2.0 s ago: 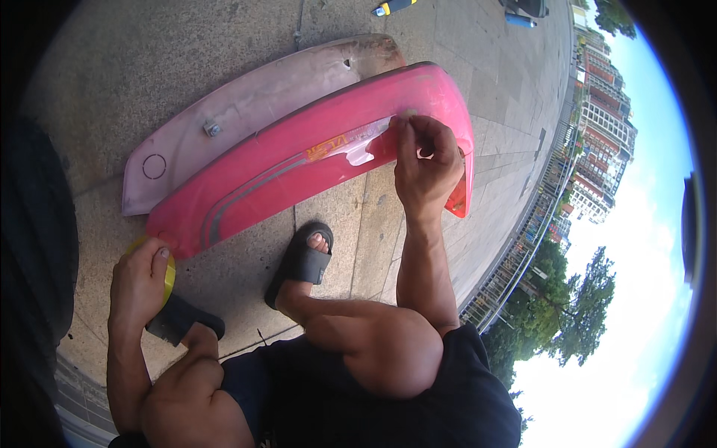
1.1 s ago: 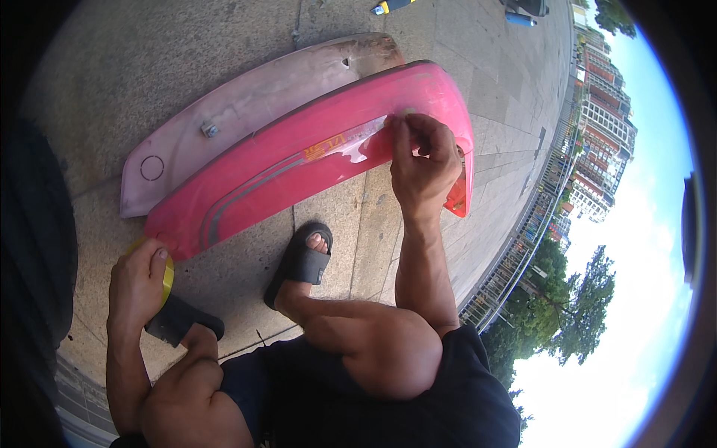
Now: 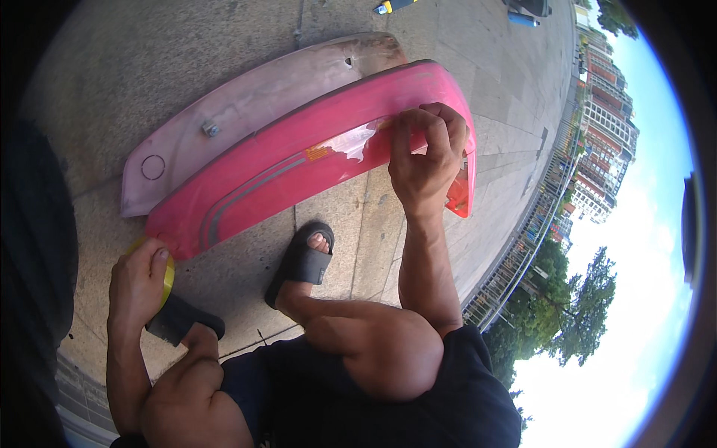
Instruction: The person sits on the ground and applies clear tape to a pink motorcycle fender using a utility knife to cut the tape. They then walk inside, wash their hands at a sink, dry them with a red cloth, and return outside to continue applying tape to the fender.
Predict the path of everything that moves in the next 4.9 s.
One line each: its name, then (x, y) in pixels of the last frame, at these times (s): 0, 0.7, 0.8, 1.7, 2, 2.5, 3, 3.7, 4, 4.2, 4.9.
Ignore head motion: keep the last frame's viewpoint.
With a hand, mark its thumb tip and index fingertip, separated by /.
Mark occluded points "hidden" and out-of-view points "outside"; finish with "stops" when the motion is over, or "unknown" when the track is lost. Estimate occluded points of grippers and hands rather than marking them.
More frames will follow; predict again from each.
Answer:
pink motorcycle fender: (319, 141) (316, 140) (315, 141) (304, 148) stops
right hand: (397, 122)/(407, 112) (403, 132)/(390, 116) (401, 134)/(389, 117) (404, 133)/(389, 116) (399, 138)/(385, 119) (392, 140)/(380, 120) (386, 145)/(374, 120) (356, 176)/(358, 138) (353, 174)/(354, 136) (352, 172)/(350, 136) (338, 174)/(333, 142)

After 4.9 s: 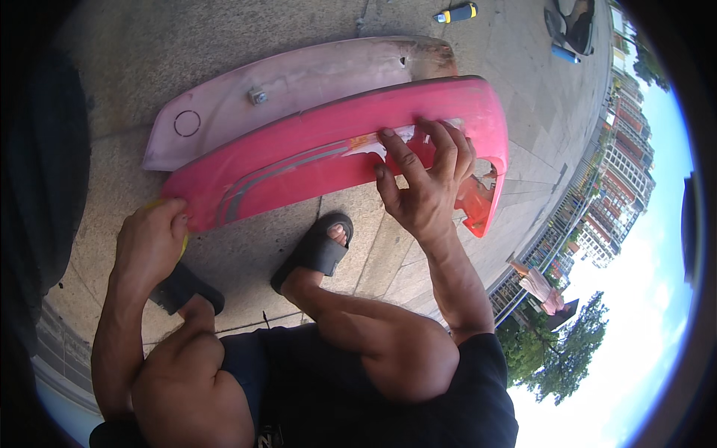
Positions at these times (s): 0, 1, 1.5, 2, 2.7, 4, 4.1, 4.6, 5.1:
pink motorcycle fender: (352, 134) (347, 137) (348, 136) (347, 136) (339, 139) (329, 144) stops
roll of clear tape with yellow core: (171, 233) (176, 237) (176, 238) (176, 238) (121, 243) stops
right hand: (382, 167)/(386, 134) (349, 183)/(352, 141) (352, 191)/(357, 146) (342, 188)/(345, 144) (336, 188)/(336, 146) (298, 209)/(290, 161) (299, 211)/(291, 161) (312, 204)/(308, 156) (301, 211)/(292, 163)

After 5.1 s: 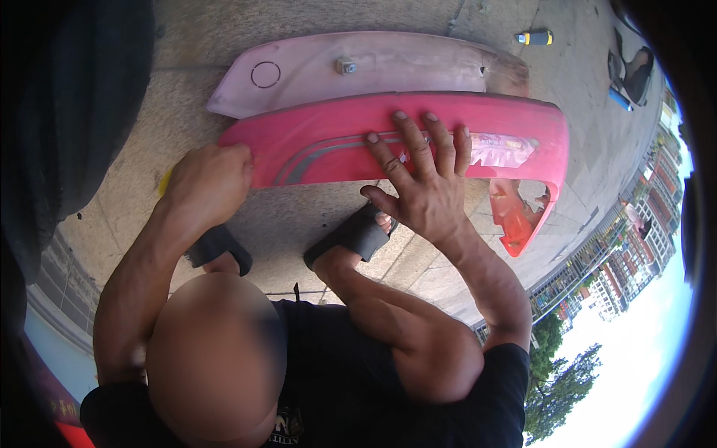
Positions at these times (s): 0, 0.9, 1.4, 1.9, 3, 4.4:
roll of clear tape with yellow core: (168, 184) (198, 205) (198, 204) (182, 190) (203, 198) (205, 196)
right hand: (367, 189)/(372, 139) (349, 196)/(342, 144) (340, 199)/(329, 144) (333, 198)/(320, 145) unknown

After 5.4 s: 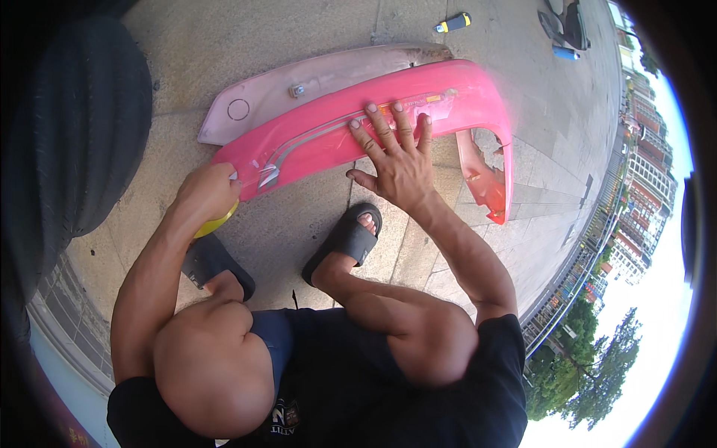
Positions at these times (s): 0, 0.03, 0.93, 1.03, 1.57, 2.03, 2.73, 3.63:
pink motorcycle fender: (376, 114) (378, 113) (371, 130) (371, 130) (371, 155) (379, 177) (377, 179) (370, 126)
roll of clear tape with yellow core: (213, 215) (212, 216) (210, 217) (212, 218) (194, 214) (199, 215) (202, 218) (218, 224)
red-handled scissors: hidden hidden hidden hidden outside outside outside (405, 219)
left hand: (235, 183)/(227, 178) (236, 182)/(227, 177) (231, 195)/(225, 190) (234, 195)/(227, 190) (234, 205)/(227, 195) (235, 218)/(226, 205) (237, 221)/(229, 207) (238, 192)/(235, 187)
right hand: (348, 177)/(349, 124) (353, 174)/(357, 121) (474, 48)/(473, 39) (468, 33)/(467, 23) outside outside outside (446, 261)/(415, 212)

